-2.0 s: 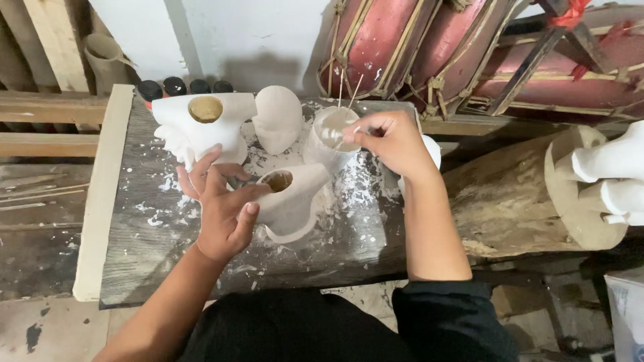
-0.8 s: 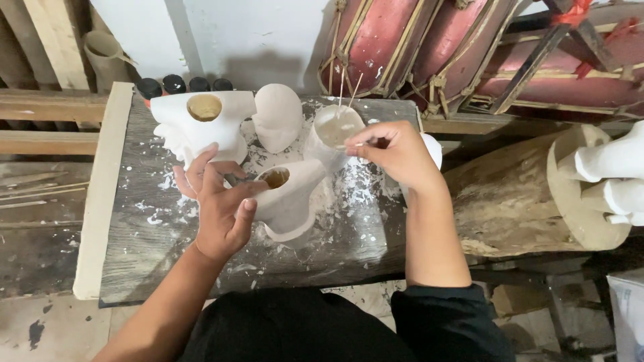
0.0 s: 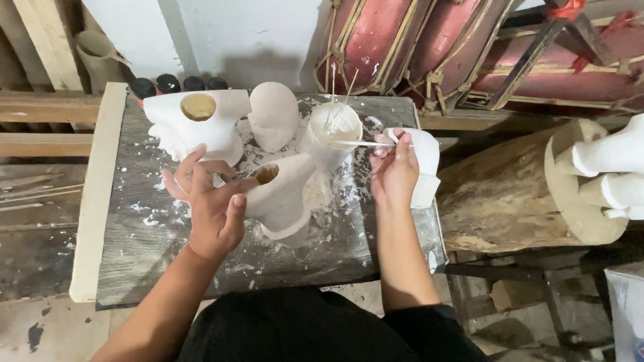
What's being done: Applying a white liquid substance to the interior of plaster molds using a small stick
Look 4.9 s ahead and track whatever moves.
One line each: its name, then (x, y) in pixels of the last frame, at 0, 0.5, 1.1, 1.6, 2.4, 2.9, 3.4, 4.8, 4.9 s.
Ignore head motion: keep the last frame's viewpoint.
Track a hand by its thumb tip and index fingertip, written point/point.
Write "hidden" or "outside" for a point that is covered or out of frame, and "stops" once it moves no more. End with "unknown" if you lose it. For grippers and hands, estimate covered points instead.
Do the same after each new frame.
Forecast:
thin white-coated applicator stick: (364, 144) (368, 147) (331, 214) (328, 221) (336, 219) (335, 221) (342, 216) (314, 181) (315, 182)
right hand: (410, 137)/(396, 133) (399, 149)/(385, 147) (328, 220)/(331, 211) (326, 222)/(320, 220) (335, 220)/(329, 219) (335, 223)/(330, 222) (340, 216)/(334, 213) (329, 171)/(327, 175) (329, 172)/(330, 177)

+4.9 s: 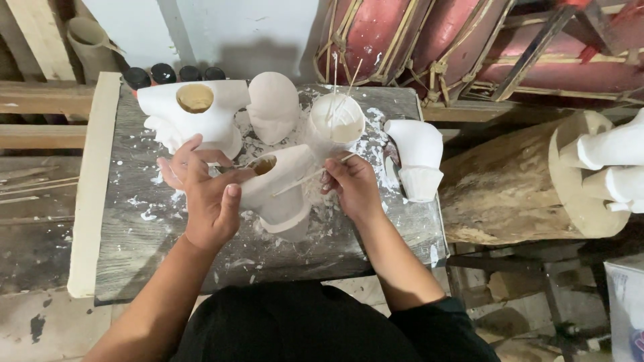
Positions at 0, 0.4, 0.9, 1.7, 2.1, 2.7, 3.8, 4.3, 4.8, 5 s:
thin white-coated applicator stick: (315, 174) (315, 176) (353, 169) (342, 208) (347, 202) (321, 227) (353, 198) (347, 206) (327, 224) (331, 220)
right hand: (329, 164)/(330, 169) (330, 159)/(335, 171) (367, 167)/(369, 174) (346, 210)/(343, 214) (353, 208)/(348, 208) (327, 229)/(325, 233) (358, 201)/(354, 204) (348, 211)/(344, 212) (329, 225)/(325, 230) (332, 223)/(330, 225)

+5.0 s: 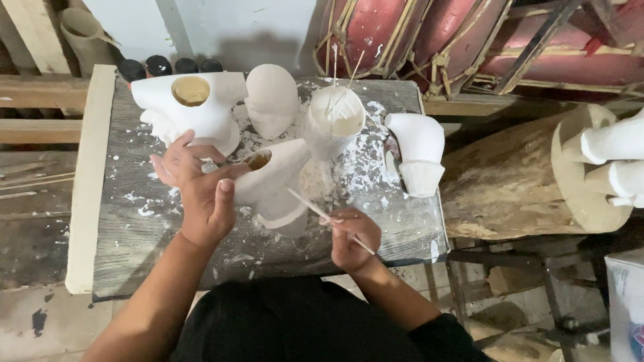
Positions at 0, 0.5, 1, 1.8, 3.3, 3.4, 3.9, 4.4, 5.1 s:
small white hollow torso mold: (273, 180) (274, 181) (274, 181) (276, 181) (281, 185) (282, 186) (296, 200) (309, 210) (309, 209)
thin white-coated applicator stick: (330, 220) (346, 203) (348, 200) (361, 185) (332, 111) (335, 112) (358, 118) (356, 117) (354, 104)
left hand: (231, 186)/(252, 172) (231, 187)/(252, 174) (231, 185)/(253, 172) (231, 182)/(251, 173) (251, 194)/(265, 181) (252, 195)/(264, 182) (274, 228)/(281, 208) (301, 252)/(298, 222) (312, 249)/(299, 219)
right hand: (331, 224)/(329, 225) (349, 208)/(346, 209) (356, 208)/(350, 208) (377, 197)/(376, 198) (329, 118)/(323, 119) (335, 122)/(329, 121) (355, 126)/(341, 123) (347, 117)/(345, 111) (348, 104)/(346, 98)

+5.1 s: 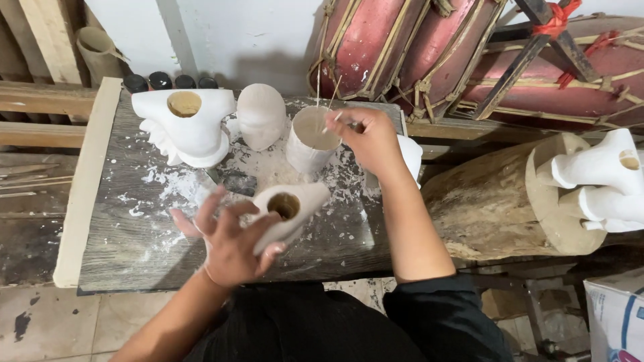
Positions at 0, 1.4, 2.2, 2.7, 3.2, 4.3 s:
thin white-coated applicator stick: (333, 122) (372, 165) (367, 187) (367, 186) (365, 183) (335, 164)
left hand: (285, 249)/(277, 222) (276, 238)/(275, 215) (280, 235)/(277, 215) stops
right hand: (328, 122)/(326, 117) (409, 154)/(396, 152) (386, 187)/(387, 181) (381, 187)/(382, 185) (379, 187)/(378, 183) (362, 145)/(360, 145)

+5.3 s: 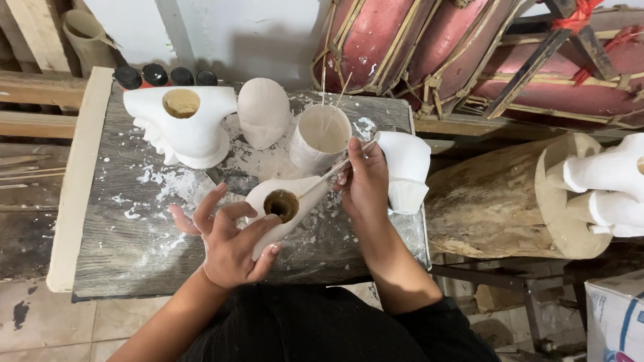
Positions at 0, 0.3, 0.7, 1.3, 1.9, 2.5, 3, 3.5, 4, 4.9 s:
small white hollow torso mold: (283, 211) (282, 209) (283, 208) (283, 208) (282, 207) (283, 208) (284, 207) (281, 206) (269, 193) (257, 181)
thin white-coated applicator stick: (338, 168) (360, 163) (370, 187) (360, 193) (344, 198) (366, 183) (382, 188) (368, 209) (378, 140) (333, 130)
left hand: (281, 248)/(280, 225) (277, 246)/(277, 224) (280, 244)/(279, 223) (281, 245)/(278, 222) (279, 244)/(278, 222) (279, 244)/(278, 222) (279, 243)/(279, 223) (280, 245)/(278, 223) (246, 218)/(253, 205) (216, 187)/(241, 170)
right hand: (355, 141)/(354, 151) (395, 147)/(390, 148) (383, 184)/(384, 182) (373, 192)/(372, 186) (353, 198)/(351, 193) (375, 181)/(373, 176) (403, 190)/(404, 180) (378, 208)/(381, 201) (404, 145)/(391, 135) (330, 123)/(325, 124)

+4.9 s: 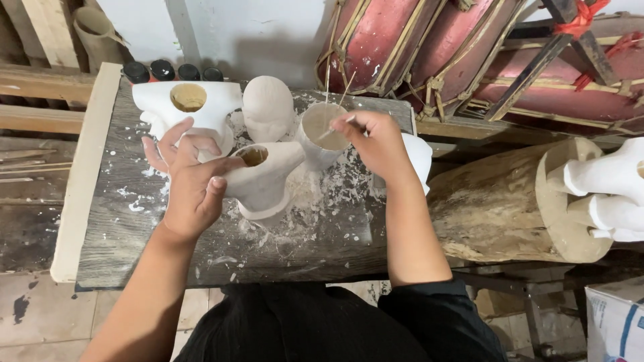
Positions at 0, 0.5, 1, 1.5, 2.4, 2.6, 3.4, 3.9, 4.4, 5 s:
small white hollow torso mold: (262, 176) (267, 180) (268, 185) (263, 191) (257, 191) (261, 191) (261, 181) (263, 174) (256, 171) (251, 173)
thin white-coated applicator stick: (337, 128) (345, 136) (341, 136) (346, 136) (348, 147) (356, 145) (359, 144) (351, 139) (338, 179) (313, 206)
left hand: (223, 179)/(247, 165) (228, 185)/(253, 169) (234, 194)/(258, 174) (226, 205)/(252, 179) (221, 203)/(247, 184) (226, 201)/(250, 185) (226, 183)/(246, 170) (230, 174)/(249, 158) (221, 167)/(241, 154) (212, 169)/(237, 158)
right hand: (334, 121)/(329, 122) (342, 128)/(341, 130) (340, 128)/(338, 131) (335, 138)/(338, 137) (344, 146)/(344, 140) (351, 142)/(351, 134) (390, 139)/(385, 134) (380, 147)/(371, 138) (348, 186)/(348, 182) (314, 208)/(310, 210)

